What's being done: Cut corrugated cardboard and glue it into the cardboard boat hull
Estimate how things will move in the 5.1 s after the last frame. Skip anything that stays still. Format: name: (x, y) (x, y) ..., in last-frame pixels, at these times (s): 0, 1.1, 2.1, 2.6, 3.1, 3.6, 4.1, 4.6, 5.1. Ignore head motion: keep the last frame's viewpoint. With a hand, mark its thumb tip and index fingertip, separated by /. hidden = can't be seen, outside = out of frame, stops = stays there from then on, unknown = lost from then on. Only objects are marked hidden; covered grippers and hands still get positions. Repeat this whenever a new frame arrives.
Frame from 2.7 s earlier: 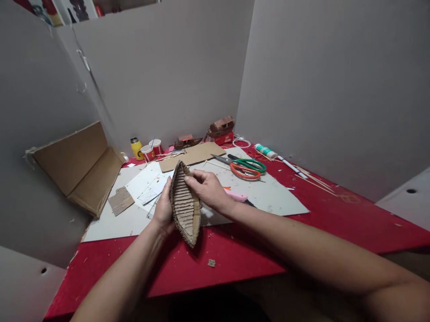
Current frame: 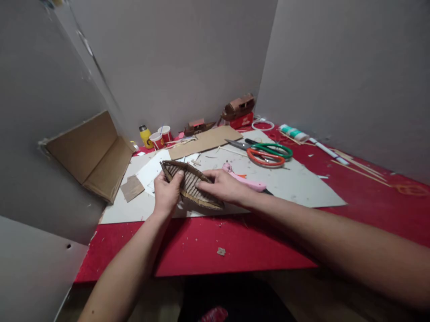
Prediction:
cardboard boat hull: (191, 185) (194, 184) (199, 189) (205, 196) (207, 198) (202, 209) (201, 213) (205, 217) (208, 220)
left hand: (186, 171)/(181, 171) (183, 169)/(181, 169) (187, 172)/(186, 173) (195, 175)/(194, 174) (193, 177)/(190, 168) (188, 180)/(192, 171) (179, 165)/(197, 165) (183, 167)/(201, 168) (185, 170)/(206, 171)
right hand: (197, 186)/(196, 188) (198, 182)/(199, 185) (198, 184)/(196, 188) (201, 179)/(191, 172) (202, 180)/(191, 176) (199, 185)/(185, 180) (196, 183)/(186, 183) (195, 179)/(199, 194) (196, 180)/(201, 195)

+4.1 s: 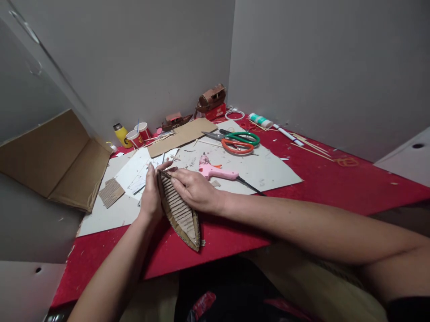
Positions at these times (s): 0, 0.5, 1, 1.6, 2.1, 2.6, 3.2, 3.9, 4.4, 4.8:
cardboard boat hull: (179, 211) (181, 215) (184, 217) (188, 216) (171, 195) (172, 196) (170, 191) (182, 177) (161, 166) (152, 162)
left hand: (151, 165)/(171, 163) (156, 167)/(174, 166) (158, 170)/(179, 169) (150, 171)/(160, 177) (139, 174)/(152, 177) (139, 172)/(159, 179) (135, 165)/(158, 166) (167, 171)/(167, 159) (137, 165)/(138, 162) (134, 168)/(139, 166)
right hand: (171, 181)/(162, 182) (169, 178)/(175, 193) (170, 179)/(176, 193) (160, 192)/(160, 184) (171, 212)/(170, 186) (167, 213)/(167, 188) (165, 208)/(165, 182) (168, 183)/(167, 158) (176, 146)/(172, 155) (173, 156)/(173, 141)

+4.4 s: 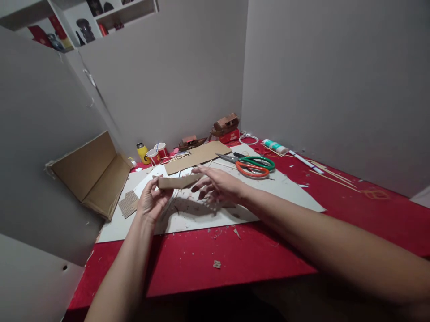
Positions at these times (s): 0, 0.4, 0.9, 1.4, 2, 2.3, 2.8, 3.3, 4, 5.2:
cardboard boat hull: (181, 182) (173, 177) (176, 180) (172, 181) (184, 219) (179, 217) (182, 218) (181, 216) (154, 197) (177, 205)
left hand: (160, 179)/(161, 176) (156, 181)/(160, 180) (157, 180)/(159, 177) (155, 178)/(157, 176) (161, 180)/(164, 179) (167, 191)/(169, 187) (185, 229)/(186, 230) (182, 225)/(191, 224) (157, 215)/(158, 212) (153, 193)/(150, 181)
right hand: (196, 165)/(191, 172) (194, 173)/(193, 161) (196, 174)/(196, 176) (196, 178)/(197, 181) (203, 198)/(202, 197) (201, 197)/(192, 193) (197, 223)/(192, 217) (192, 222)/(197, 223) (245, 174)/(266, 186) (254, 173)/(270, 183)

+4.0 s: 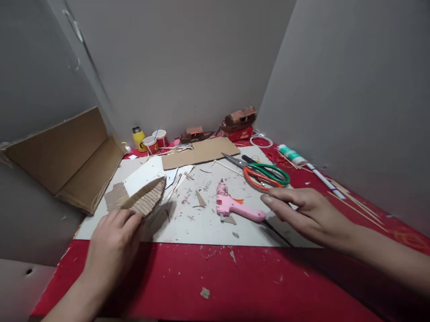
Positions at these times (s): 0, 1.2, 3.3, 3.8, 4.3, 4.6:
cardboard boat hull: (142, 200) (169, 209) stops
left hand: (143, 225)/(145, 221) (141, 196)/(140, 180) (101, 187)/(103, 183) (129, 196)/(114, 185) (111, 190)/(105, 179) (116, 190)/(104, 178)
right hand: (261, 197)/(283, 216) (269, 193)/(284, 207) unknown

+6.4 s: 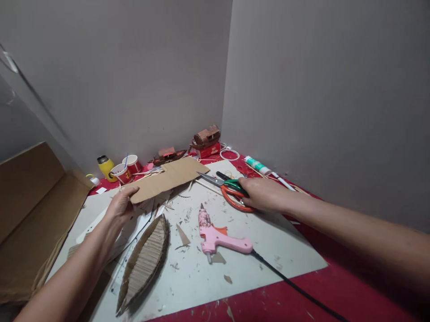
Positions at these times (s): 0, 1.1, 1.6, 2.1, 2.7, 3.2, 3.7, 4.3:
large flat cardboard sheet: (171, 177) (150, 152) (157, 136) (173, 139) (179, 140) (184, 149) (186, 152) (186, 163)
scissors with orange and green handles: (232, 191) (253, 198) (247, 201) (241, 204) (242, 207) (242, 211) (237, 210) (230, 209)
left hand: (140, 189)/(138, 185) (127, 192)/(128, 181) (125, 198)/(129, 191) (132, 206)/(133, 213) (132, 208)/(131, 222) (133, 207)/(142, 190) (138, 211)/(146, 193) (145, 211)/(150, 195)
right hand: (245, 195)/(241, 191) (243, 212)/(240, 202) unknown

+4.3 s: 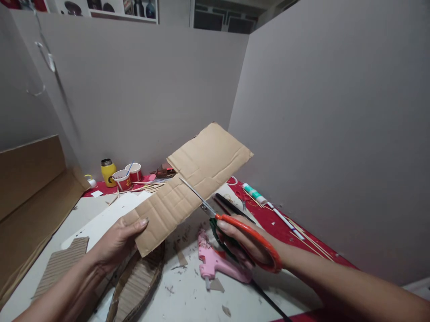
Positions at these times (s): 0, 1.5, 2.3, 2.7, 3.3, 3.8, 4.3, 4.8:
large flat cardboard sheet: (195, 179) (204, 182) (190, 192) stops
rectangular cardboard strip: hidden hidden (150, 212) (153, 184) (164, 180) (181, 156) hidden hidden
scissors with orange and green handles: (234, 232) (250, 243) (210, 216) (205, 213) stops
left hand: (150, 221)/(153, 205) (181, 202)/(185, 215) (166, 198)/(157, 205) (145, 179)/(140, 179) (154, 179)/(153, 174) (156, 169)/(154, 166) (150, 184)/(148, 182) (152, 187)/(151, 186)
right hand: (215, 221)/(227, 243) (224, 226)/(245, 260) (194, 212)/(208, 225) (198, 214)/(208, 215) (198, 199)/(191, 180) (181, 160)/(181, 155) unknown

